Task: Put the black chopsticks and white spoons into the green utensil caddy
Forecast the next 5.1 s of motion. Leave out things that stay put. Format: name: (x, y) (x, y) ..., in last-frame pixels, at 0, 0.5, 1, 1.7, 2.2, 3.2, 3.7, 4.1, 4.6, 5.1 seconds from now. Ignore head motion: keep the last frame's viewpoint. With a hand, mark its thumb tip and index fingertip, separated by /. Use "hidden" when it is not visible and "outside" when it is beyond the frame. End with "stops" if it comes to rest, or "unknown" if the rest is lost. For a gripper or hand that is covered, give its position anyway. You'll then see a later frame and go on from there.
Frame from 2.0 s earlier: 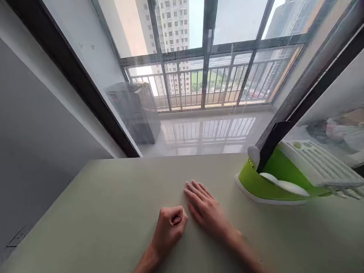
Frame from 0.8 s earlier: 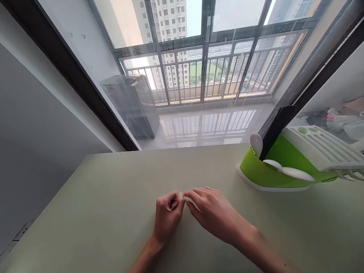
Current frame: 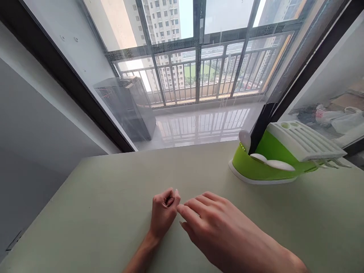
green and white utensil caddy: (276, 154) (276, 154) (276, 154) (276, 154) (278, 151) (273, 152) (248, 158) (238, 163) (238, 163) (231, 169)
right hand: (189, 221)/(186, 227) (197, 212)/(191, 215) (228, 181)/(218, 169) (225, 189)/(221, 174) (222, 183)/(219, 170) (210, 182)/(207, 175) (191, 207)/(189, 201) (179, 235)/(175, 217) (244, 150)/(242, 132) unknown

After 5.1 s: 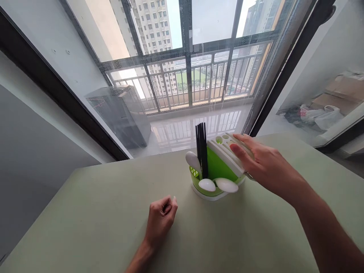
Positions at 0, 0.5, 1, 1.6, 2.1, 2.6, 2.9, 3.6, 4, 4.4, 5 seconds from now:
green and white utensil caddy: (216, 172) (211, 178) (198, 185) (203, 185) (209, 192) (212, 194) (213, 193) (215, 193) (216, 200) (216, 204) (212, 203)
bundle of black chopsticks: (202, 150) (202, 150) (202, 150) (202, 150) (202, 150) (186, 168) (187, 168) (104, 206) outside outside outside

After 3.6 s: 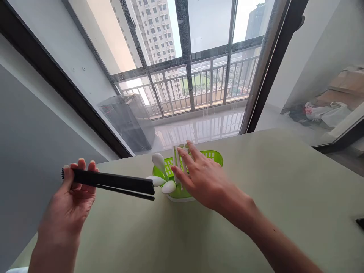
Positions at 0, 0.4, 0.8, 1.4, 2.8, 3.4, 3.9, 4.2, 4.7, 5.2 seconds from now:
bundle of black chopsticks: (109, 183) (114, 243) (106, 262) outside (110, 271) stops
bunch of three white spoons: (161, 178) (161, 178) (161, 178) (161, 178) (164, 179) (166, 178) (168, 179) (168, 180) (164, 179) (119, 169)
left hand: (69, 164)/(77, 168) (105, 198)/(108, 202) (122, 206)/(120, 217) (118, 217)/(114, 225) (176, 187)/(174, 159) (177, 186)/(173, 173) (174, 180)/(174, 182) (172, 180)/(174, 182) (166, 181)/(170, 178) (107, 156)/(117, 163)

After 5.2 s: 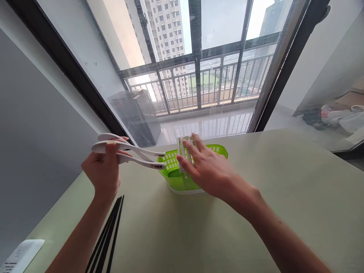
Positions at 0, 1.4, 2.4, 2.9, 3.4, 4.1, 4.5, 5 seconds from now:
green and white utensil caddy: (192, 165) (191, 165) (191, 166) (190, 165) (152, 162) (122, 165) stops
bunch of three white spoons: (126, 151) (129, 228) (134, 226) stops
left hand: (115, 140)/(124, 148) (143, 200)/(134, 212) (154, 187)/(150, 169) (201, 192)/(199, 167) (144, 171)/(137, 156) (107, 173)/(93, 160) (117, 179)/(102, 164) (217, 259)/(212, 215)
right hand: (178, 156)/(183, 141) (178, 156)/(183, 141) (176, 157)/(183, 142) (184, 142)/(189, 126) (172, 167)/(164, 162) (167, 187)/(163, 183) (180, 194)/(173, 188) (215, 194)/(205, 185)

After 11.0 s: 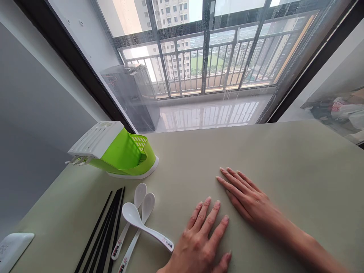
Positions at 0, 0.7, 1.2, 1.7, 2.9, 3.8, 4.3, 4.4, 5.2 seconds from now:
bundle of black chopsticks: (105, 231) (105, 231) (105, 231) (105, 231) (99, 240) (99, 239) (94, 240) (93, 240) (109, 241)
left hand: (224, 253)/(229, 218) (223, 252)/(229, 218) (221, 252)/(229, 218) (221, 256)/(230, 221) (100, 240)/(81, 225) (98, 244)/(89, 232) (95, 244)/(89, 233) (93, 245)/(89, 232) (119, 256)/(120, 248)

